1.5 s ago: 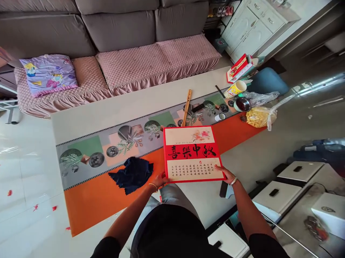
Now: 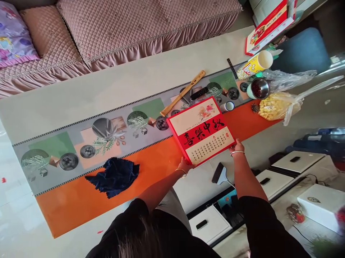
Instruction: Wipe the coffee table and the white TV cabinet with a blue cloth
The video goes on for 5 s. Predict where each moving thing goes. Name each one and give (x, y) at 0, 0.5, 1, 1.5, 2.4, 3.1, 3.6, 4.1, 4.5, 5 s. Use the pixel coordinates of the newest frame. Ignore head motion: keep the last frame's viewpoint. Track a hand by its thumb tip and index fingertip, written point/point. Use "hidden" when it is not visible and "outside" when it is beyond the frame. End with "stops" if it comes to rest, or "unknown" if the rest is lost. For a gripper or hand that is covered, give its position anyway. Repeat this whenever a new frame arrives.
dark blue cloth: (114, 177) (114, 177) (114, 177) (117, 174) (154, 147) (73, 162) (136, 162) (151, 131) (132, 110) (85, 121)
left hand: (198, 167)/(188, 160) (189, 166)/(185, 162) (177, 171)/(179, 161) (120, 184)/(124, 184) (64, 200)/(69, 197) (67, 199)/(72, 197) (66, 192)/(70, 190) (96, 141)/(100, 139) (59, 155)/(57, 151) (61, 155)/(59, 151)
right hand: (237, 137)/(233, 138) (232, 141)/(236, 140) (229, 142)/(226, 139) (129, 171)/(130, 164) (145, 144)/(151, 135) (40, 177)/(40, 165) (127, 163)/(127, 154) (141, 127)/(145, 118) (117, 106)/(121, 97) (59, 124)/(59, 112)

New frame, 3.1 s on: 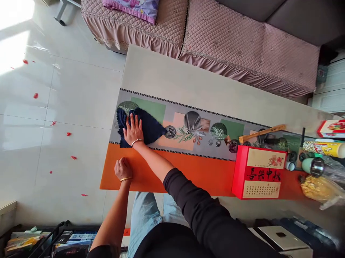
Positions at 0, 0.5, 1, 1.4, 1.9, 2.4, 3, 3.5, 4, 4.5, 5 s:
dark blue cloth: (140, 128) (195, 163) (223, 145) (219, 117) (174, 99) (187, 136) (183, 97) (177, 93) (195, 147) (228, 116) (221, 89)
left hand: (124, 159)/(125, 159) (133, 154)/(134, 153) (181, 126)/(180, 125) (146, 118)/(143, 113) stops
right hand: (125, 128)/(128, 117) (192, 160)/(194, 152) (220, 138)/(225, 132) (213, 108)/(220, 103) (167, 93)/(172, 83) (184, 135)/(182, 125) (176, 94)/(176, 83) (170, 93)/(170, 82) (192, 149)/(188, 139) (224, 111)/(229, 104) (217, 80)/(224, 76)

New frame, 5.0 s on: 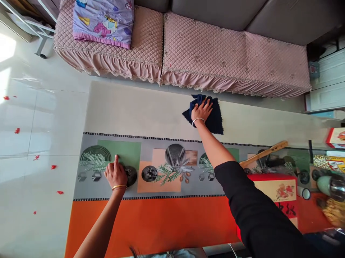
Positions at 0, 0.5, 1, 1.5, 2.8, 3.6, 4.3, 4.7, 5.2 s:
dark blue cloth: (205, 114) (146, 119) (212, 129) (256, 127) (216, 112) (237, 115) (234, 114) (216, 110) (218, 112)
right hand: (198, 105)/(205, 99) (134, 120)/(134, 108) (208, 127)/(208, 117) (255, 123)/(260, 117) (215, 110)/(216, 101) (236, 110)/(237, 104) (235, 107)/(235, 102) (215, 104)/(214, 99) (216, 105)/(215, 99)

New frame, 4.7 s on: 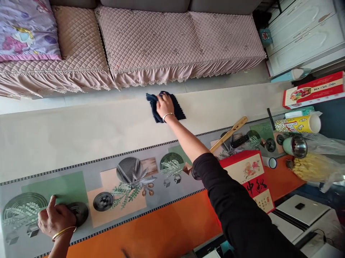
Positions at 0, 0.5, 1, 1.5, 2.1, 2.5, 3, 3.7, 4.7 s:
dark blue cloth: (165, 107) (168, 108) (154, 122) (204, 132) (182, 108) (136, 126) (105, 166) (104, 125) (93, 184)
left hand: (60, 205)/(53, 195) (61, 204)/(53, 195) (62, 204)/(54, 194) (62, 205)/(53, 194) (62, 204)/(56, 196) (63, 204)/(60, 195) (62, 205)/(62, 194) (65, 204)/(64, 193) (65, 203)/(65, 193)
right hand: (160, 101)/(159, 96) (162, 102)/(161, 96) (144, 122)/(145, 111) (204, 128)/(207, 120) (172, 100)/(175, 93) (122, 129)/(123, 119) (101, 166)/(95, 155) (90, 126)/(92, 115) (85, 189)/(69, 183)

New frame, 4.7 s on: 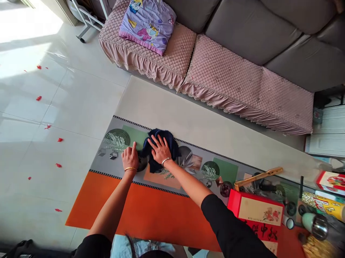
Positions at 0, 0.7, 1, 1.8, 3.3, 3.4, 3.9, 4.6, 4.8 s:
dark blue cloth: (160, 149) (158, 98) (147, 115) (144, 161) (123, 150) (126, 129) (134, 101) (126, 119) (132, 100)
left hand: (135, 150)/(134, 143) (135, 151)/(136, 147) (134, 150)/(136, 149) (89, 159)/(92, 159) (90, 159)/(95, 160) stops
right hand: (152, 149)/(148, 139) (148, 94)/(149, 85) (137, 116)/(135, 106) (136, 161)/(133, 149) (117, 148)/(113, 137) (121, 128)/(118, 117) (124, 100)/(126, 91) (117, 117)/(115, 107) (121, 98)/(122, 90)

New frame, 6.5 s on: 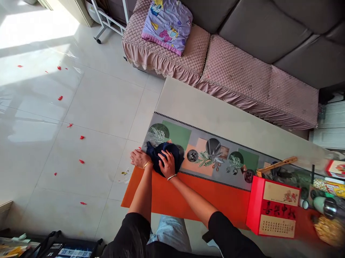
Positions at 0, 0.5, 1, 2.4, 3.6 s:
dark blue cloth: (165, 158) (168, 123) (177, 102) (172, 120) (172, 142)
left hand: (137, 150)/(138, 151) (136, 148)/(139, 149) (141, 135)/(142, 135) stops
right hand: (159, 159)/(156, 153) (160, 119)/(162, 111) (173, 92)/(173, 90) (162, 121)/(162, 112) (166, 139)/(162, 136)

